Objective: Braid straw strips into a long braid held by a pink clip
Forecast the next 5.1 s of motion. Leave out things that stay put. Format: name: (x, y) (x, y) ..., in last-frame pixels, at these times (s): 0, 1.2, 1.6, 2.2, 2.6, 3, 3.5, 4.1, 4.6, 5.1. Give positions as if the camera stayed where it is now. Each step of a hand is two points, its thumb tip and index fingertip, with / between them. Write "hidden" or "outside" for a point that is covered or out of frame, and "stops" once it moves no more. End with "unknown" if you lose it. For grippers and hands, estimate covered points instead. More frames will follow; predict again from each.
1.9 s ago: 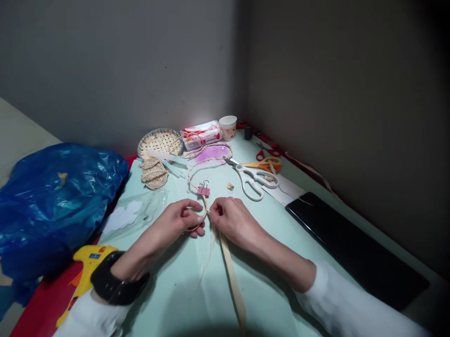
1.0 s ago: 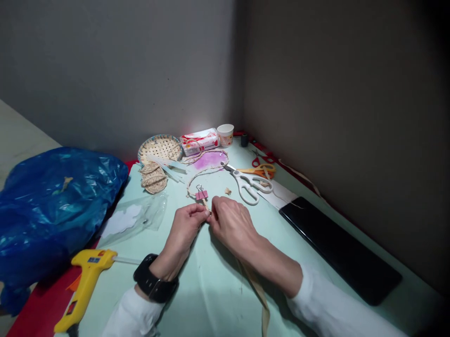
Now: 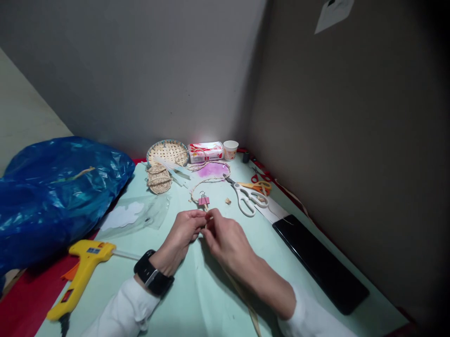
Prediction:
straw braid with loose strips: (205, 214) (208, 221) (207, 222) (206, 225) (208, 225) (209, 224) (207, 226) (213, 220) (210, 222) (207, 225)
left hand: (212, 222)/(210, 221) (213, 220)/(207, 212) (212, 220)/(206, 212) (201, 224)/(204, 231) (214, 242)/(219, 243) (206, 217)/(205, 220) (217, 228)/(215, 230) (220, 220)/(212, 226) (214, 221)/(208, 227) (211, 222)/(206, 229)
right hand: (210, 228)/(208, 221) (209, 218)/(208, 225) (209, 217)/(208, 222) (210, 220)/(208, 226) (211, 219)/(207, 225) (212, 217)/(210, 223) (211, 215)/(209, 222) (216, 215)/(212, 218) (217, 218)/(215, 228) (219, 235)/(211, 234)

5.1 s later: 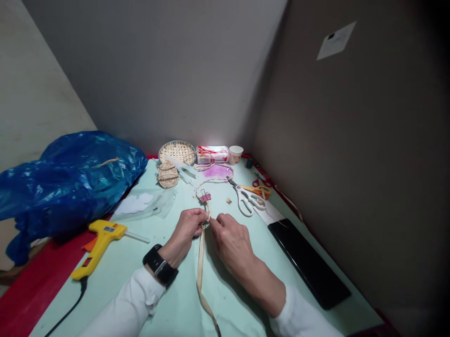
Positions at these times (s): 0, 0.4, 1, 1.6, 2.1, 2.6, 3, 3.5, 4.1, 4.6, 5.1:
left hand: (212, 216)/(207, 221) (216, 216)/(211, 222) (212, 217)/(210, 221) (209, 215)/(209, 224) (214, 219)/(211, 234) (211, 210)/(209, 214) (216, 223)/(216, 221) (214, 221)/(213, 222) (219, 220)/(215, 227) (216, 216)/(211, 222) (212, 212)/(209, 217)
right hand: (218, 228)/(210, 227) (211, 223)/(213, 231) (211, 213)/(209, 219) (212, 213)/(207, 216) (214, 213)/(210, 219) (214, 214)/(211, 220) (214, 217)/(209, 222) (216, 218)/(214, 218) (212, 220)/(213, 222) (215, 220)/(213, 222) (223, 223)/(219, 225)

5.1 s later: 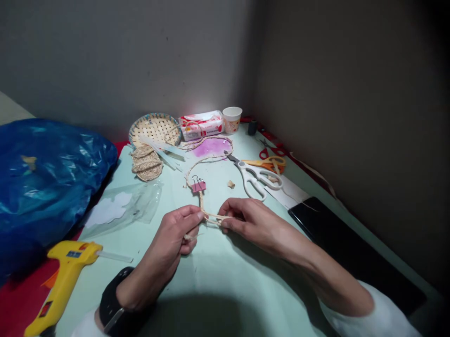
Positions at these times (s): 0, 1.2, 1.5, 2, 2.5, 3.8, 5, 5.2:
left hand: (208, 211)/(205, 217) (208, 210)/(207, 218) (210, 209)/(210, 217) (210, 210)/(209, 218) (209, 211)/(205, 220) (207, 212)/(200, 227) (207, 212)/(208, 223) (205, 214)/(204, 224)
right hand: (225, 222)/(221, 225) (219, 214)/(219, 214) (219, 218)/(218, 219) (213, 217)/(213, 220) (214, 212)/(214, 212) (213, 228)/(208, 236) (205, 219)/(205, 219) (209, 219)/(206, 219)

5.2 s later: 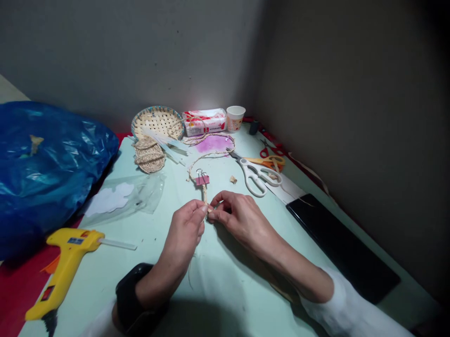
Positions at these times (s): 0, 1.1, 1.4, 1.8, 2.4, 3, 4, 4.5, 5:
right hand: (213, 210)/(210, 210) (212, 210)/(208, 209) (214, 208)/(214, 214) (221, 201)/(212, 205) (215, 207)/(211, 212) (213, 207)/(211, 210) (211, 208)/(211, 213) (213, 206)/(211, 215) (214, 204)/(211, 216)

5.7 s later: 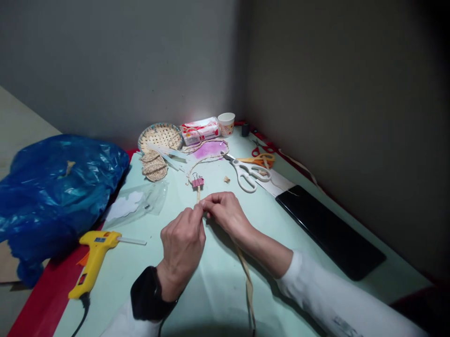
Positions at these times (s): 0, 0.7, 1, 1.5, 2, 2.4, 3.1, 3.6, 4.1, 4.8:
straw braid with loose strips: (200, 202) (202, 210) (201, 210) (202, 207) (204, 209) (204, 210) (200, 205) (202, 212) stops
left hand: (197, 214)/(203, 214) (204, 242)/(202, 225) (185, 211)/(186, 212) (203, 211)/(202, 216) (205, 206)/(202, 215) (205, 208)/(203, 212) (203, 212)/(203, 213) (205, 212)/(204, 213) (205, 212)/(205, 210) (201, 211)/(202, 209)
right hand: (203, 204)/(199, 212) (202, 205)/(202, 212) (203, 205)/(201, 213) (206, 205)/(203, 213) (209, 205)/(202, 201) (209, 208)/(209, 213) (209, 227)/(200, 223) (204, 235)/(199, 235) (202, 217)/(199, 222) (207, 207)/(206, 214)

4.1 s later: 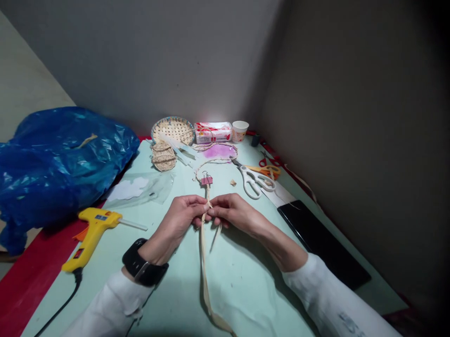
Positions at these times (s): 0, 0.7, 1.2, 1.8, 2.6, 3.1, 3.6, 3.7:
straw braid with loose strips: (207, 207) (208, 208) (210, 211) (210, 207) (213, 203) (213, 206) (216, 208) (216, 210)
left hand: (213, 208)/(212, 207) (209, 207)/(210, 205) (209, 213)/(211, 222) (212, 206)/(208, 205) (220, 204)/(213, 213) (217, 204)/(214, 213) (222, 205)/(215, 212) (222, 205)/(214, 213)
right hand: (209, 212)/(205, 217) (215, 205)/(212, 211) (214, 207)/(209, 212) (214, 203)/(212, 210) (218, 205)/(214, 214) (221, 204)/(216, 212) (224, 205)/(217, 211) (225, 205)/(219, 210)

